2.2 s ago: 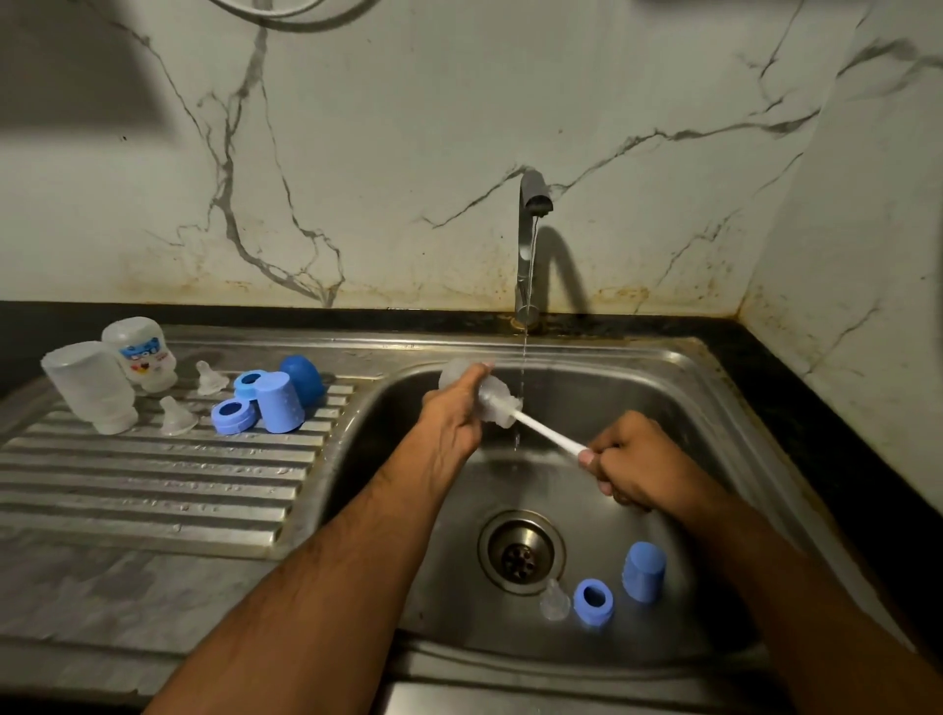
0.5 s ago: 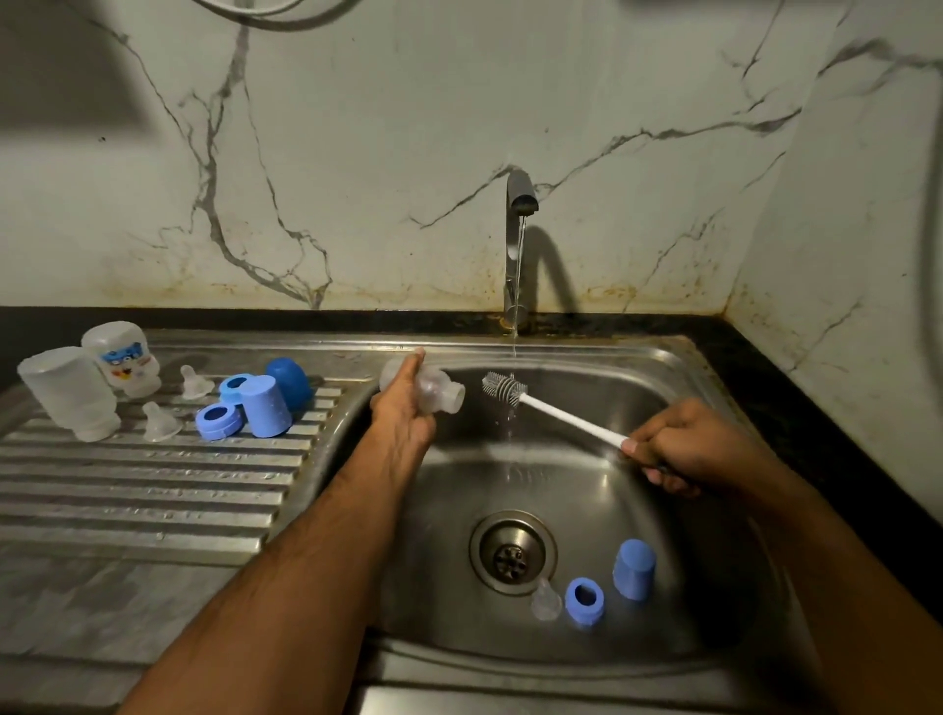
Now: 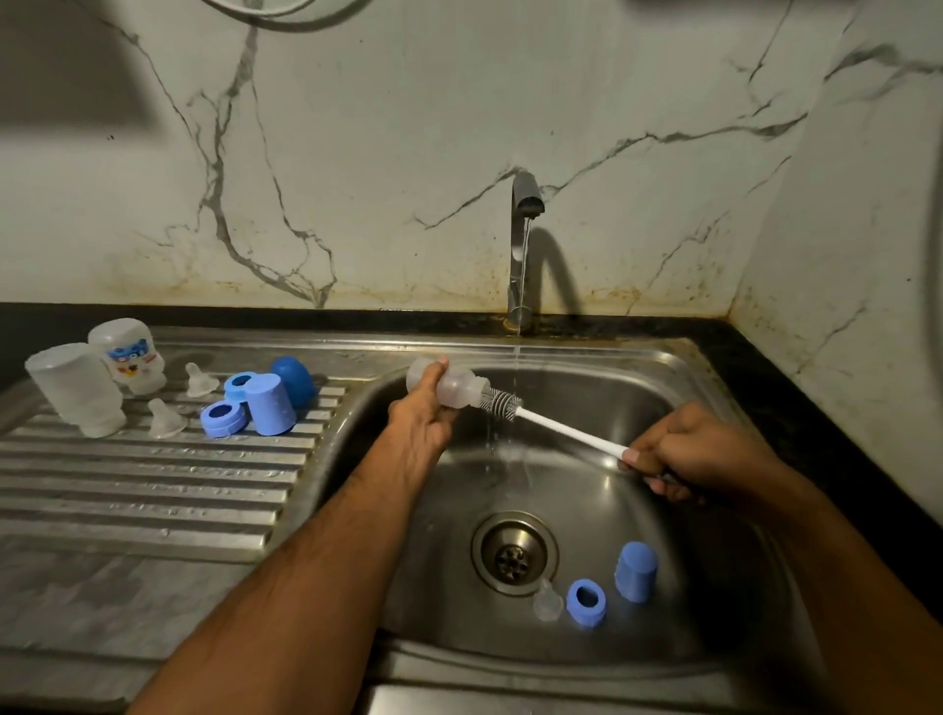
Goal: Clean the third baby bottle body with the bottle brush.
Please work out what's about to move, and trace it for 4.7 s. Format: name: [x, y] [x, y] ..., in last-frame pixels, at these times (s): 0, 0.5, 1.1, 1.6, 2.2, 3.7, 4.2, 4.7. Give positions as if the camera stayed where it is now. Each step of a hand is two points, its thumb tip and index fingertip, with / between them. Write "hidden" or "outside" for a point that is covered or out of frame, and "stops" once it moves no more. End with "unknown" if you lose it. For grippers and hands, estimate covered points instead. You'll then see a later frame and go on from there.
white bottle brush with grey bristles: [575, 433] [562, 433] [557, 428] [559, 422] [558, 423] [562, 425] [558, 441] [555, 424]
left hand: [452, 361]/[436, 382] [473, 359]/[451, 373] [471, 366]/[465, 370] [479, 355]/[468, 364] [474, 349]/[461, 358] [460, 367]/[443, 379] [453, 364]/[428, 364] [473, 378]/[452, 364]
right hand: [632, 458]/[627, 472] [609, 450]/[603, 468] [608, 447]/[602, 466] [611, 445]/[606, 462] [606, 445]/[601, 463] [610, 453]/[605, 474] [592, 455]/[603, 476] [584, 442]/[602, 465]

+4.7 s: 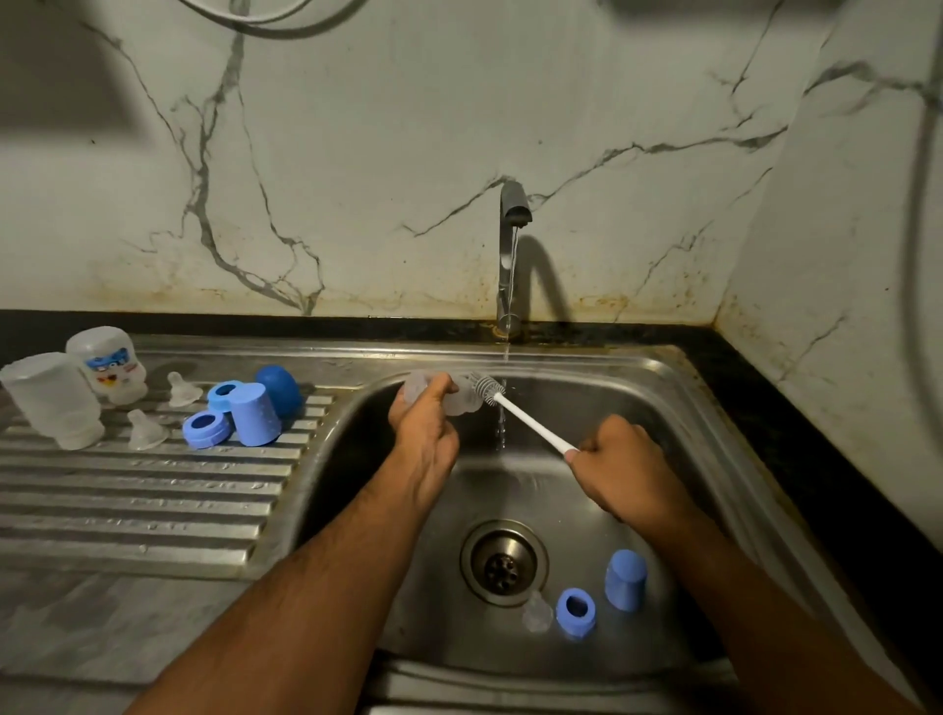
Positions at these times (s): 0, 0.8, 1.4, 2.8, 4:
clear plastic baby bottle: [449, 394] [450, 393] [443, 387] [456, 386] [451, 413]
white bottle brush with grey bristles: [544, 432] [529, 424] [526, 423] [536, 422] [526, 445]
left hand: [461, 386]/[441, 372] [468, 377]/[444, 379] [462, 370]/[447, 372] [463, 382]/[462, 372] [424, 359]/[450, 384]
right hand: [573, 450]/[590, 474] [547, 439]/[565, 462] [543, 440]/[564, 466] [550, 441]/[568, 465] [545, 462]/[560, 483]

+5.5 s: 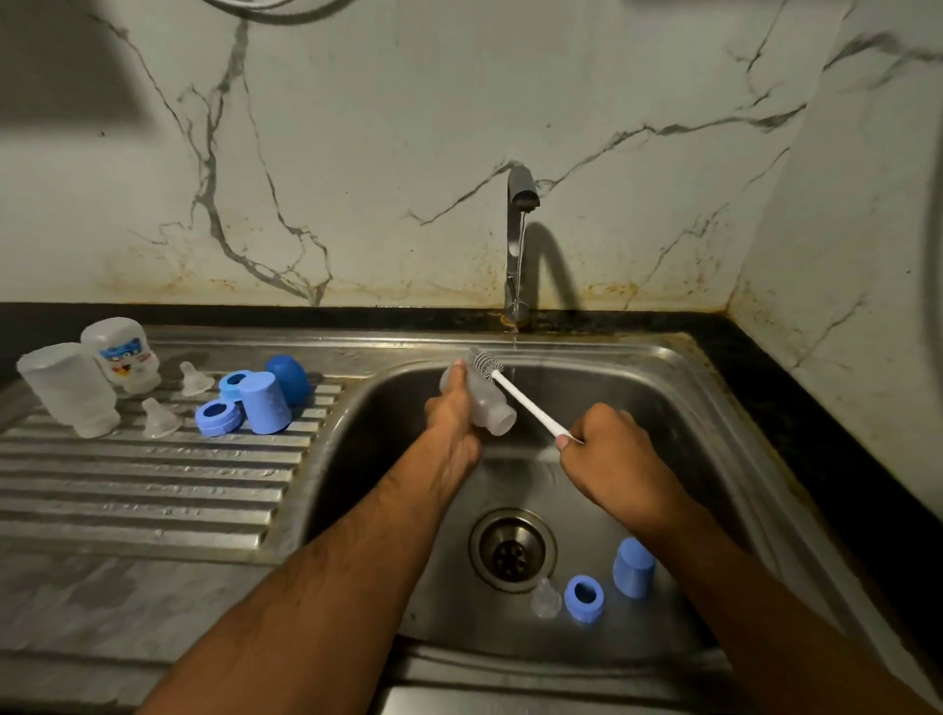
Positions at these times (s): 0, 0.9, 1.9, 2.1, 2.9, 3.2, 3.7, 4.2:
white bottle brush with grey bristles: [542, 417] [537, 420] [579, 420] [585, 419] [533, 419] [542, 428] [534, 419] [547, 421]
left hand: [465, 361]/[468, 392] [461, 365]/[469, 383] [440, 366]/[469, 381] [460, 363]/[476, 384] [447, 367]/[471, 388] [455, 360]/[455, 387] [448, 369]/[459, 391] [458, 346]/[480, 375]
right hand: [558, 433]/[577, 458] [553, 435]/[572, 460] [609, 433]/[618, 466] [616, 437]/[626, 470] [552, 436]/[570, 460] [562, 443]/[576, 466] [550, 432]/[562, 455] [575, 444]/[585, 463]

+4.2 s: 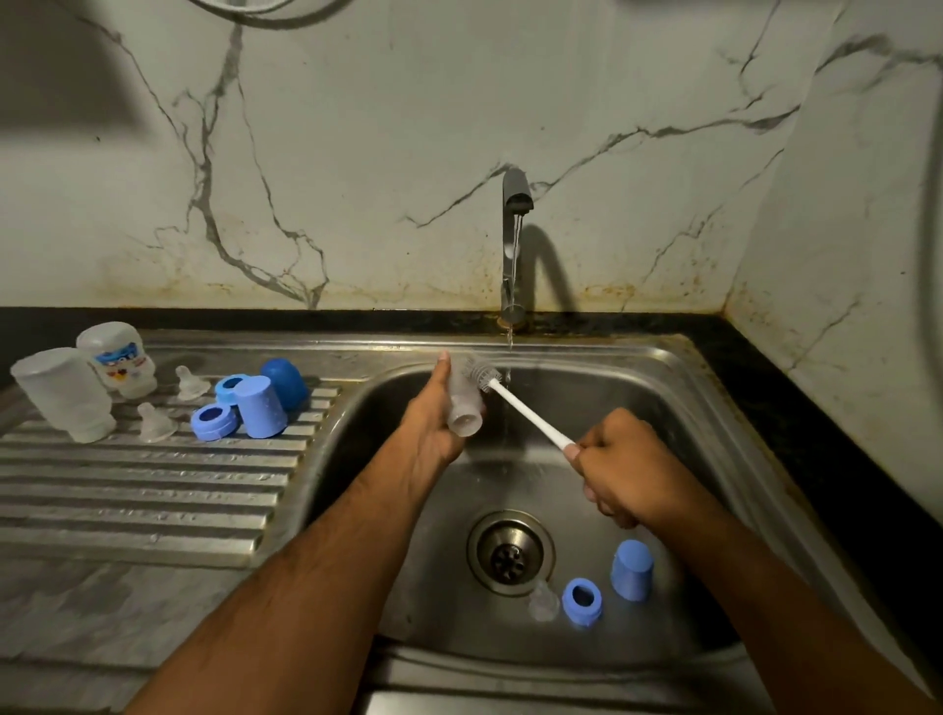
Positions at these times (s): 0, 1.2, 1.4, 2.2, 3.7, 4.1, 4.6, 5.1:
clear plastic baby bottle: [464, 397] [483, 432] [493, 428] [510, 427] [502, 425] [504, 407] [504, 397] [511, 426]
white bottle brush with grey bristles: [542, 425] [558, 432] [580, 427] [618, 423] stops
left hand: [454, 349]/[476, 377] [488, 417]/[502, 405] [496, 415]/[508, 402] [522, 427]/[506, 391] [514, 455]/[491, 417] [518, 435]/[495, 403] [521, 428]/[498, 398] [522, 438]/[500, 410]
right hand: [571, 447]/[580, 466] [590, 446]/[606, 469] [608, 440]/[621, 451] [651, 441]/[657, 474] [643, 446]/[652, 480] stops

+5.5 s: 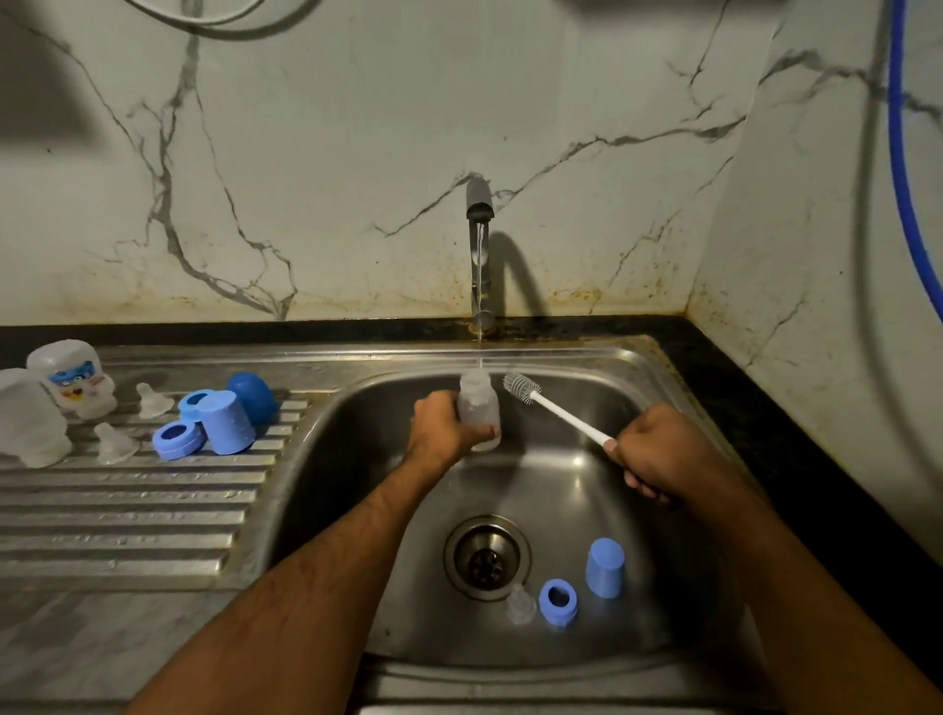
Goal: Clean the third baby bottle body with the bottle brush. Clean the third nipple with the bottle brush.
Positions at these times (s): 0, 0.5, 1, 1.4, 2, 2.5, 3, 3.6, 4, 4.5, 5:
clear plastic baby bottle: [479, 410] [465, 422] [441, 414] [404, 408] [154, 418] outside outside outside outside outside outside
white bottle brush with grey bristles: [582, 426] [574, 447] [550, 464] [510, 485] [286, 508] [58, 536] [75, 525] [78, 524] [102, 523] [231, 535] [496, 494]
left hand: [495, 432]/[472, 405] [477, 447]/[442, 414] [454, 421]/[420, 381] [417, 419]/[380, 367] [140, 440]/[78, 387] outside outside outside outside [31, 532]/outside [360, 451]/[326, 417]
right hand: [610, 443]/[619, 476] [604, 461]/[618, 491] [585, 476]/[599, 490] [556, 503]/[568, 524] [335, 531]/[343, 574] [101, 548]/[129, 574] [113, 543]/[134, 561] [117, 542]/[139, 558] [140, 540]/[157, 563] [277, 554]/[286, 598] [543, 522]/[570, 568]

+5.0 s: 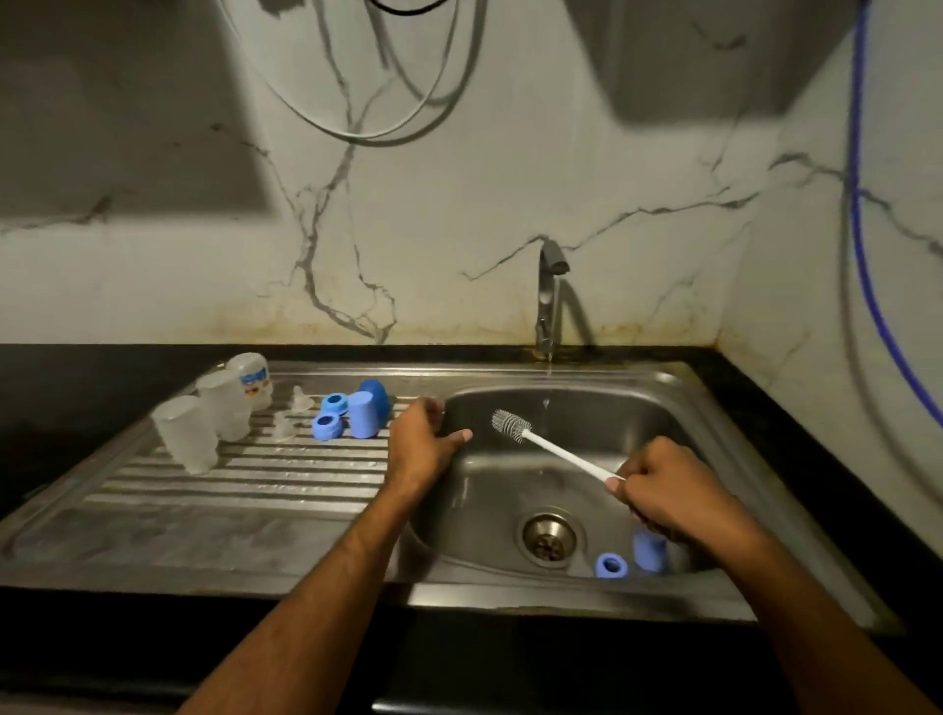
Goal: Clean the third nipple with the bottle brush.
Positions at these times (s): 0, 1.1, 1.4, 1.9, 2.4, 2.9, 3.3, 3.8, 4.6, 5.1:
white bottle brush with grey bristles: [576, 460] [634, 467] [633, 459] [609, 419] [613, 428] [594, 445] stops
clear silicone bottle nipple: hidden [587, 563] [580, 492] [556, 429] [545, 411] [523, 409] [520, 404] [526, 392] [519, 416] [520, 415]
left hand: [470, 434]/[444, 410] [578, 561]/[586, 552] [571, 488]/[578, 484] [550, 425]/[547, 428] [536, 418]/[545, 415] [521, 404]/[523, 407] [515, 411]/[527, 402] [518, 394]/[526, 389] [525, 399]/[532, 415] [525, 399]/[530, 412]
right hand: [610, 480]/[630, 508] [661, 482]/[685, 502] [658, 472]/[676, 489] [632, 429]/[645, 445] [638, 445]/[653, 464] [619, 461]/[639, 480] [615, 453]/[610, 475] [608, 444]/[606, 461] [606, 458]/[611, 460] [608, 457]/[610, 454]

